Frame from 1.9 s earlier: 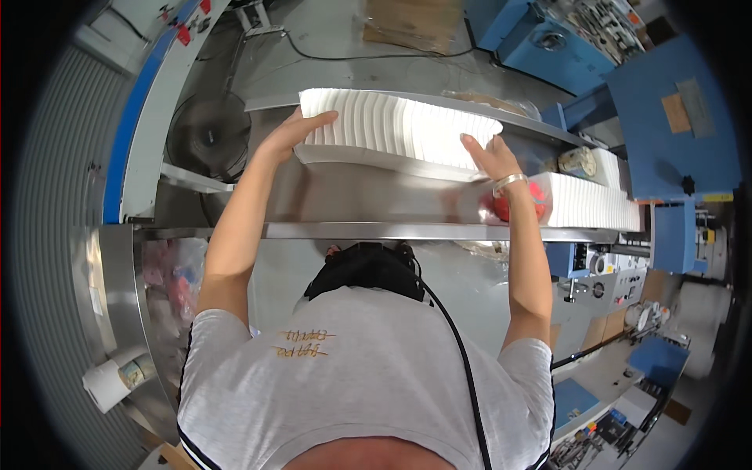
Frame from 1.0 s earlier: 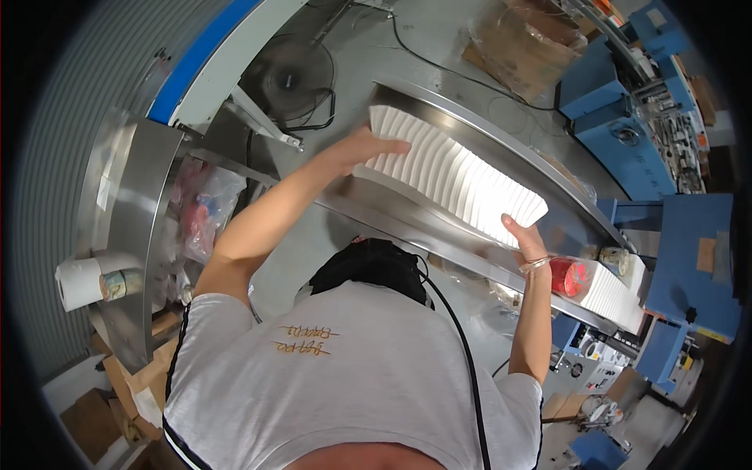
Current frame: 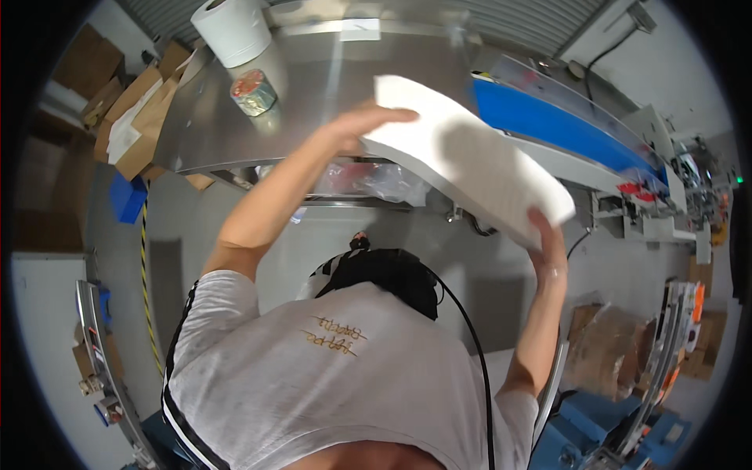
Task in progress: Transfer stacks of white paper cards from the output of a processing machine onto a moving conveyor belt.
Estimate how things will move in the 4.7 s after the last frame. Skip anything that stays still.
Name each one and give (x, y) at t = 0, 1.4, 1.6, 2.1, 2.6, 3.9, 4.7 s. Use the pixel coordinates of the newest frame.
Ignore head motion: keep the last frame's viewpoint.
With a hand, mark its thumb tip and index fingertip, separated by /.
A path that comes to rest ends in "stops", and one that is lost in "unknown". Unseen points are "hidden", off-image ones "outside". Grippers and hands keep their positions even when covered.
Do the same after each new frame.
long row of white paper cards: (470, 153) (324, 113) stops
small white card stack: hidden hidden hidden (486, 107) (561, 113) (561, 113) hidden
small white card stack: hidden hidden hidden hidden (442, 116) (597, 123) (597, 123)
small white card stack: hidden hidden hidden hidden hidden (462, 132) (483, 118)
left hand: (424, 120)/(414, 115) (441, 122)/(441, 95) (438, 126)/(444, 101) (434, 121)/(433, 96) (436, 123)/(441, 107) (426, 119)/(427, 99) (421, 121)/(428, 105)
right hand: (532, 214)/(533, 200) (456, 108)/(454, 93) (458, 108)/(453, 88) (481, 100)/(480, 107) (480, 117)/(477, 92) (477, 122)/(473, 109) (466, 131)/(467, 123)

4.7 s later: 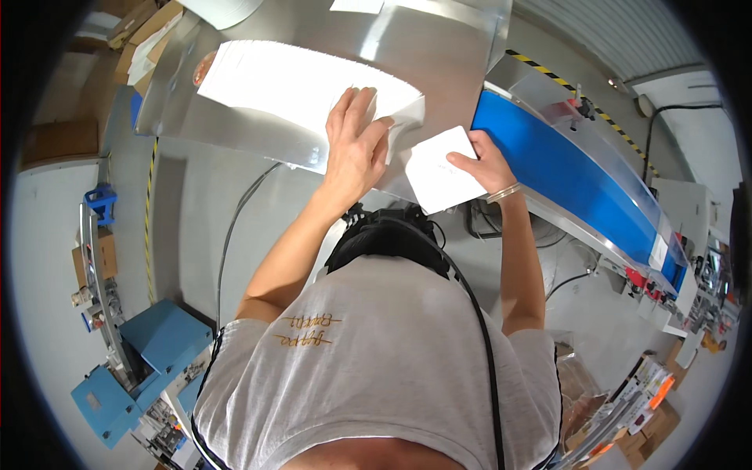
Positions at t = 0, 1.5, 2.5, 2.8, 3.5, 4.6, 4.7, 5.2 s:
small white card stack: (442, 169) (675, 249) (675, 249) (675, 249) hidden hidden hidden hidden
small white card stack: hidden (394, 90) (609, 162) (609, 162) (609, 162) (609, 162) hidden hidden
small white card stack: hidden hidden (401, 83) (517, 132) (670, 232) stops
small white card stack: hidden hidden hidden hidden (512, 128) (631, 205) stops
small white card stack: hidden hidden hidden hidden hidden (278, 44) (254, 45) (508, 128)
left hand: (379, 139)/(391, 122) (372, 133)/(382, 112) (357, 124)/(357, 96) (351, 125)/(358, 101) (342, 121)/(347, 96) (332, 127)/(346, 101) (332, 126)/(345, 98) (325, 113)/(333, 88)
right hand: (450, 154)/(461, 139) (489, 124)/(507, 102) (430, 109)/(436, 100) (526, 129)/(545, 136) (525, 126)/(539, 135) (449, 117)/(467, 87) (383, 115)/(384, 83) (536, 135)/(552, 141)

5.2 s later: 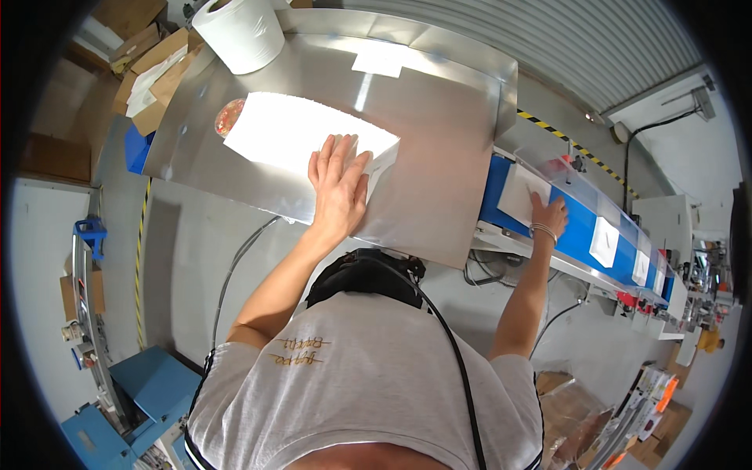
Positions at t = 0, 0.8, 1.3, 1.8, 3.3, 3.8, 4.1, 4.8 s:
small white card stack: (523, 195) (628, 258) (628, 258) (628, 258) hidden hidden hidden hidden
small white card stack: hidden (519, 191) (574, 221) (574, 221) (574, 221) hidden hidden hidden
small white card stack: hidden hidden (382, 165) (635, 252) (635, 252) (635, 252) (635, 252) hidden
small white card stack: hidden hidden hidden (364, 141) (623, 246) stops
small white card stack: hidden hidden hidden hidden (470, 172) (630, 251) stops
small white card stack: hidden hidden hidden hidden hidden (300, 115) (430, 159) (630, 245)
left hand: (358, 180)/(368, 156) (350, 178)/(357, 154) (352, 176)/(357, 150) (344, 172)/(351, 149) (329, 162)/(331, 138) (334, 166)/(343, 146) (318, 157)/(321, 133) (327, 157)/(330, 134)
right hand: (535, 190)/(548, 193) (525, 186)/(539, 188) (407, 163)/(407, 149) (501, 176)/(521, 164) (492, 169)/(497, 169) (376, 156)/(376, 125) (456, 156)/(458, 153) (362, 149)/(361, 124)

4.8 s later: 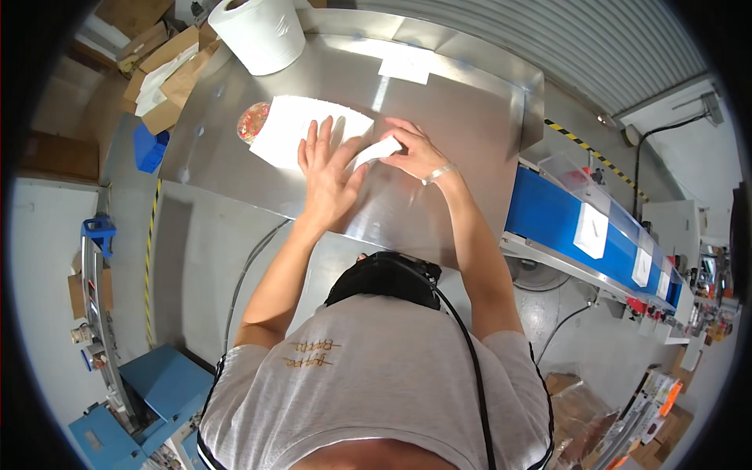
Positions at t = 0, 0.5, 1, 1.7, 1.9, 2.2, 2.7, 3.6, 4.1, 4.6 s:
small white card stack: (378, 152) (540, 198) (639, 269) (639, 269) (639, 269) (639, 269) (639, 269) hidden hidden hidden
small white card stack: hidden hidden (372, 158) (600, 237) (600, 237) (600, 237) (600, 237) (600, 237) hidden hidden
small white card stack: hidden hidden hidden (317, 154) (332, 154) (481, 174) (636, 267) stops
small white card stack: hidden hidden hidden hidden hidden hidden (348, 141) (677, 292) stops
small white card stack: hidden hidden hidden hidden hidden hidden hidden (314, 128) (407, 152) (645, 267)
left hand: (354, 167)/(357, 143) (339, 162)/(344, 140) (348, 161)/(341, 131) (332, 160)/(344, 145) (336, 159)/(336, 133) (316, 154)/(319, 129) (322, 157)/(332, 140) (314, 151)/(326, 133) (304, 144)/(300, 120) (308, 149)/(315, 131)
right hand: (387, 158)/(385, 131) (546, 191)/(561, 193) (387, 152)/(388, 132) (415, 161)/(420, 131) (376, 151)/(373, 131) (500, 166)/(503, 169) (382, 155)/(383, 126) (456, 154)/(468, 137) (428, 144)/(431, 143) (518, 175)/(536, 164)

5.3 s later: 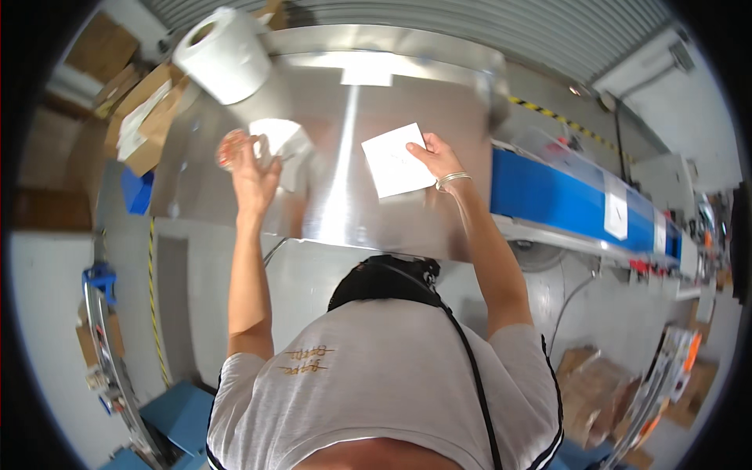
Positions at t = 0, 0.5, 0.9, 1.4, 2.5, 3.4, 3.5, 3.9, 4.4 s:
long row of white paper cards: (280, 149) (463, 196) (466, 192) (473, 198) (451, 190) (460, 188) (492, 195) (566, 249) (574, 200)
small white card stack: (397, 161) (563, 196) (585, 203) (585, 203) (585, 203) hidden hidden hidden hidden
small white card stack: hidden hidden (497, 207) (514, 203) (677, 253) (677, 253) (677, 253) hidden hidden
small white card stack: hidden hidden hidden hidden (554, 191) (656, 242) stops
small white card stack: hidden hidden hidden hidden hidden (530, 185) (548, 190) (605, 214) (605, 214)
left hand: (278, 160)/(258, 135) (420, 219)/(422, 188) (421, 220)/(437, 203) (419, 216)/(425, 191) (398, 204)/(408, 179) (387, 199)/(398, 184) (405, 205)/(423, 190) (475, 216)/(490, 206) (480, 212)/(483, 191)
right hand: (410, 145)/(412, 146) (570, 188)/(579, 189) (486, 210)/(497, 182) (522, 186)/(524, 189) (554, 187)/(572, 179) (536, 175)/(539, 177) (545, 181)/(559, 180) (516, 197)/(496, 186) (565, 185)/(570, 184)

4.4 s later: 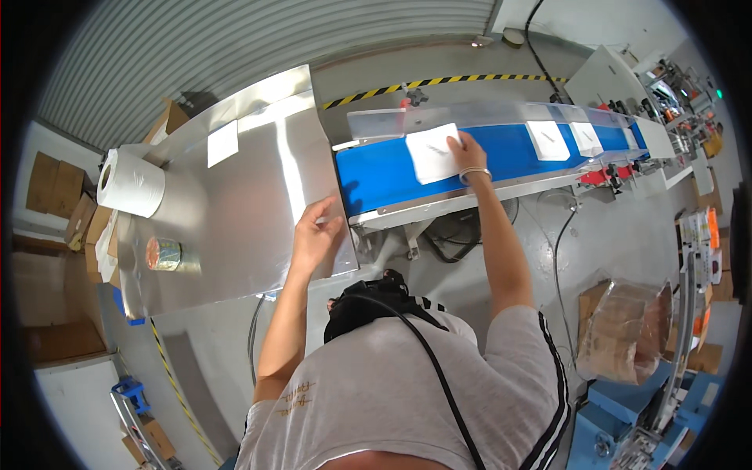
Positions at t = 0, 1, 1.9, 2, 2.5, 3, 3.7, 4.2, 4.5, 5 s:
long row of white paper cards: (435, 153) (571, 150) hidden hidden hidden hidden hidden hidden hidden hidden
left hand: (339, 220)/(334, 199) (395, 386)/(401, 382) (333, 452)/(349, 454) (325, 464)/(344, 467) outside outside outside outside outside outside
right hand: (446, 140)/(456, 135) (472, 288)/(471, 287) (486, 403)/(483, 400) (476, 428)/(479, 424) (439, 437)/(455, 441) (421, 430)/(441, 437) (441, 449)/(431, 446) (438, 451)/(429, 448) (434, 451)/(435, 444) (451, 469)/(457, 462)

